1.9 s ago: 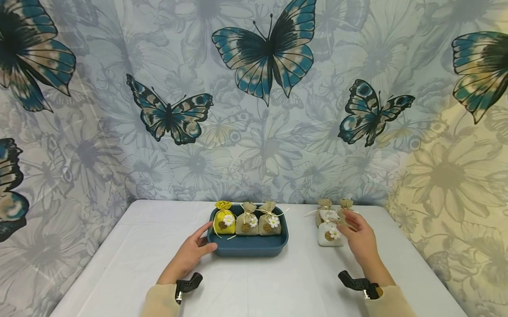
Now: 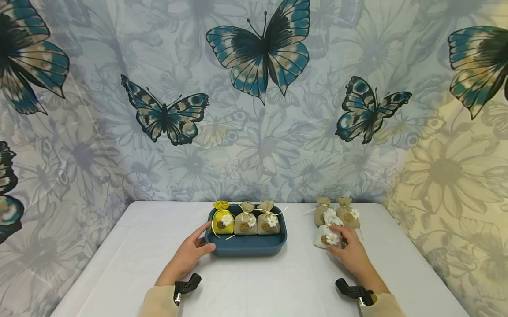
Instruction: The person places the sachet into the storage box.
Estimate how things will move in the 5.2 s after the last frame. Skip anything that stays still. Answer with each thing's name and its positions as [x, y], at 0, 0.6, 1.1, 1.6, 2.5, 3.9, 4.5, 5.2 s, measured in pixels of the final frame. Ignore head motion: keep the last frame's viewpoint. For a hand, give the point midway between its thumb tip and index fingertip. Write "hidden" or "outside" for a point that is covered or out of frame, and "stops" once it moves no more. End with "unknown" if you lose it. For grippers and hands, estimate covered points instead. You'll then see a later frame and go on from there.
white sachet with flower: [327, 234] [325, 236] [326, 232] [330, 230] [316, 201] [229, 223] [223, 228] [222, 233]
right hand: [336, 238] [334, 241] [334, 235] [336, 231] [322, 202] [235, 225] [227, 231] [232, 238]

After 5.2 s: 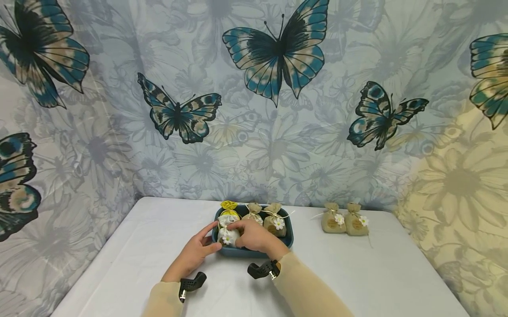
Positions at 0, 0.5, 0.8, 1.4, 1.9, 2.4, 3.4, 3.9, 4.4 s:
tan burlap sachet with flower: [356, 222] [356, 222] [356, 222] [356, 222] [356, 222] [357, 223] [357, 229] [356, 234] [357, 240]
right hand: [239, 238] [240, 239] [259, 223] [337, 206] [369, 214] [365, 224] [366, 235] [364, 240] [366, 245]

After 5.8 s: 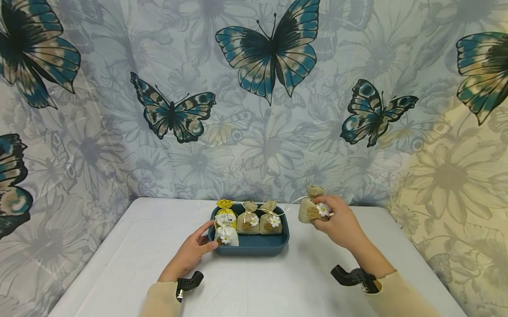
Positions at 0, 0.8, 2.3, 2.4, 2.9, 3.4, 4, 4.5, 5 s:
tan burlap sachet with flower: [312, 208] [257, 213] [250, 233] stops
right hand: [320, 213] [264, 216] [255, 237] [255, 237] [260, 239] [266, 227] [311, 203] [339, 205] [335, 215]

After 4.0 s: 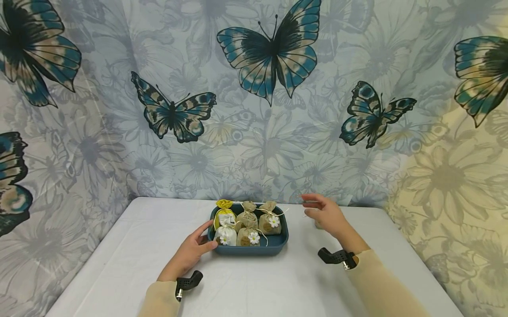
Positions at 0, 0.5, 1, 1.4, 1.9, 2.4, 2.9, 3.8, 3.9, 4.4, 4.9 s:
tan burlap sachet with flower: [326, 217] [326, 217] [326, 217] [326, 220] [326, 223] [325, 226] [327, 228] [320, 216] [317, 214] [298, 209] [274, 217]
right hand: [311, 203] [338, 205] [334, 216] [332, 222] [334, 227] [334, 229] [337, 229] [326, 217] [323, 215] [305, 210] [283, 216]

